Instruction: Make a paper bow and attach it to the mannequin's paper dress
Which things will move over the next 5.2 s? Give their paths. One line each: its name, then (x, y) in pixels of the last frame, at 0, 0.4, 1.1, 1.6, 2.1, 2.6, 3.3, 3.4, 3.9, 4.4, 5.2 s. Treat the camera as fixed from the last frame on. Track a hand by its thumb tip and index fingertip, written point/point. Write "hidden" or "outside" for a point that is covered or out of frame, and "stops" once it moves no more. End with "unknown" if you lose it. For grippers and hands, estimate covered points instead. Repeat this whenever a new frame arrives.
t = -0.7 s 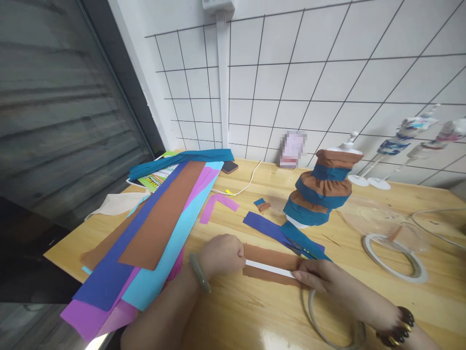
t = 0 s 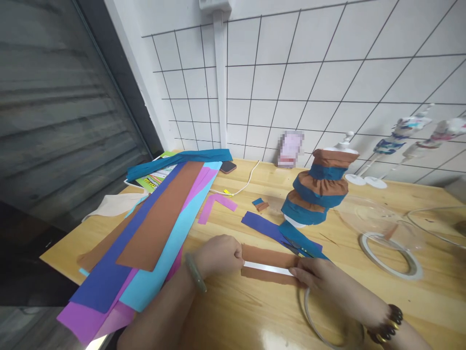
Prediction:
short brown paper strip: (269, 264) (268, 264) (268, 264) (268, 264) (283, 267) stops
thin roll of double-sided tape: (331, 316) (330, 316) (329, 315) (329, 315) (330, 316) (330, 314) (338, 316) (337, 316) (341, 314) (345, 312) (346, 315)
white tape backing strip: (268, 268) (268, 268) (266, 269) (266, 269) (260, 267) (227, 261) stops
left hand: (236, 261)/(233, 273) (235, 262)/(234, 273) (234, 264)/(234, 272) (235, 262)/(235, 271) (241, 247)/(239, 251) (280, 274)/(277, 280) (288, 280)/(289, 280) (289, 280)/(292, 279) (292, 288)/(296, 280) (302, 309)/(299, 277) (283, 305)/(275, 275)
right hand: (293, 267)/(301, 284) (294, 266)/(301, 284) (292, 266)/(298, 283) (294, 267)/(299, 283) (295, 267)/(301, 284) (295, 268)/(303, 284) (300, 271)/(317, 286) (301, 272)/(315, 285) (315, 277)/(330, 286) (316, 271)/(340, 288) (321, 311)/(297, 279)

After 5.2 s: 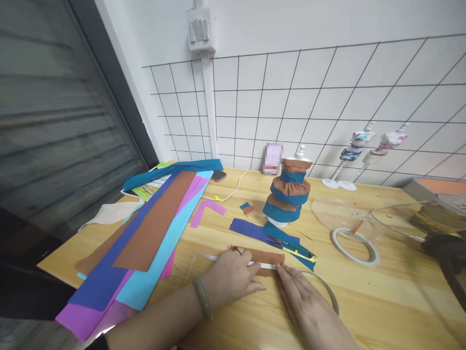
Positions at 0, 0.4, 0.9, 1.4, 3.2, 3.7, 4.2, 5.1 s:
short teal paper strip: (288, 242) (288, 242) (288, 242) (288, 242) (288, 242) (288, 242) (288, 242) (286, 225)
white tape backing strip: (251, 263) (251, 263) (226, 266) (225, 265) hidden hidden hidden (348, 274)
left hand: (263, 292)/(257, 268) (226, 282)/(226, 261) (209, 261)/(205, 261) (207, 252)/(210, 258) (243, 285)/(244, 268) (241, 282)/(245, 266) (239, 283)/(243, 263) (240, 280)/(242, 256)
right hand: (295, 296)/(277, 271) (286, 298)/(275, 272) (265, 288)/(252, 272) (253, 277)/(243, 274) unknown

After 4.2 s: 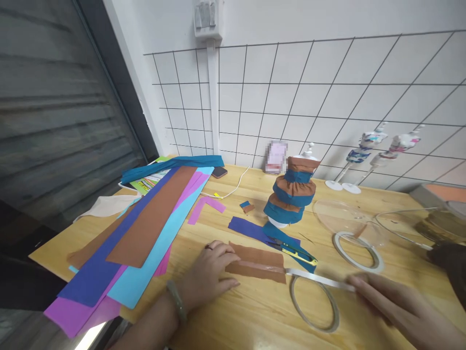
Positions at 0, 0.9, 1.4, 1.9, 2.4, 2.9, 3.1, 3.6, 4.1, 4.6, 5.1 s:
short teal paper strip: (289, 243) (284, 226) (241, 281) (251, 278) (250, 284) (257, 284) (256, 277) (257, 275) stops
left hand: (236, 285)/(241, 264) (237, 282)/(240, 257) (238, 288)/(236, 238) (229, 268)/(237, 248) (236, 292)/(249, 277) (230, 274)/(236, 248) (228, 267)/(233, 241) (231, 269)/(239, 245) (231, 269)/(240, 246) (231, 270)/(239, 245) (230, 270)/(238, 243)

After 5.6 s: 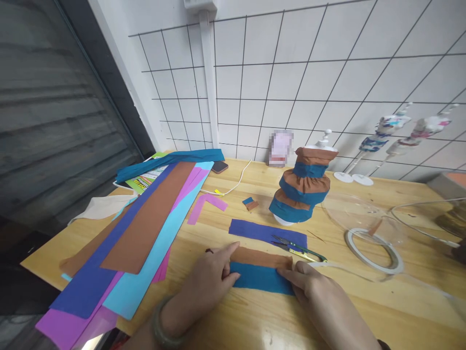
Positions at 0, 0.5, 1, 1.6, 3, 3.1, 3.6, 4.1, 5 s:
short brown paper strip: (262, 259) (262, 259) (262, 259) (262, 259) (263, 261) (264, 263) (266, 266) stops
left hand: (234, 276)/(240, 244) (234, 276)/(244, 265) (226, 275)/(240, 271) (223, 270)/(236, 271) (239, 266)/(233, 263) (240, 265)/(234, 265) (240, 268)/(235, 267) (235, 265)/(233, 266) (239, 265)/(243, 257)
right hand: (298, 279)/(278, 283) (295, 290)/(268, 271) (278, 291)/(276, 276) (298, 293)/(292, 285) (311, 264)/(305, 272) (311, 265)/(304, 272) (312, 266)/(305, 278) (312, 267)/(306, 279) (313, 264)/(305, 272)

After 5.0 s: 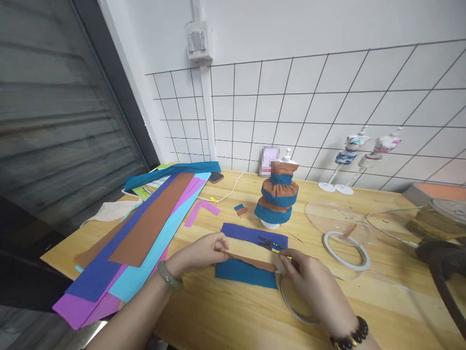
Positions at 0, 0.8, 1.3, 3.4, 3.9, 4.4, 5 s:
short brown paper strip: (250, 262) (249, 255) (249, 255) (252, 256) (241, 246) (235, 242) (233, 239)
short teal paper strip: (245, 273) (246, 273) (246, 273) (250, 277) (234, 261) (222, 253) (219, 250)
yellow-handled scissors: (275, 246) (275, 246) (275, 246) hidden hidden (240, 297) (238, 283)
left hand: (225, 258)/(229, 253) (244, 261)/(232, 262) (242, 265)/(245, 254) (252, 266)/(252, 241) (236, 243)/(238, 224) (226, 236)/(235, 223) (222, 252)/(230, 233)
right hand: (285, 257)/(280, 265) (282, 247)/(280, 248) (288, 265)/(279, 264) unknown

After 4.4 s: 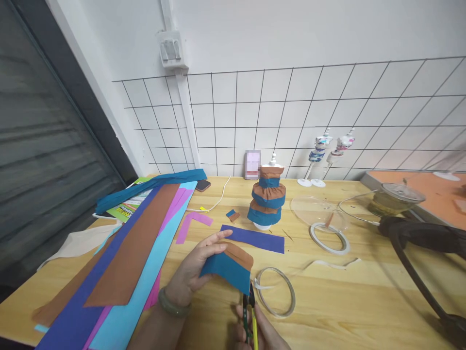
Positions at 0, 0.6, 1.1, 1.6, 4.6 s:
short brown paper strip: (236, 253) (234, 250) (231, 248) (231, 248) (245, 249)
short teal paper strip: (227, 269) (224, 266) (223, 261) (224, 262) (241, 273)
thin roll of double-sided tape: (275, 292) (275, 292) (275, 292) (275, 292) (325, 270)
yellow-handled scissors: (250, 311) (247, 298) (246, 289) (248, 290) (331, 304)
white tape backing strip: (315, 262) (315, 262) (315, 262) (315, 262) (301, 253)
left hand: (229, 250)/(234, 234) (227, 268)/(231, 245) (218, 265)/(223, 242) (217, 264)/(222, 242) (224, 247)/(233, 232)
right hand: (251, 303)/(237, 311) (250, 289)/(238, 297) (251, 281)/(237, 289) (252, 282)/(240, 289) (340, 313)/(320, 293)

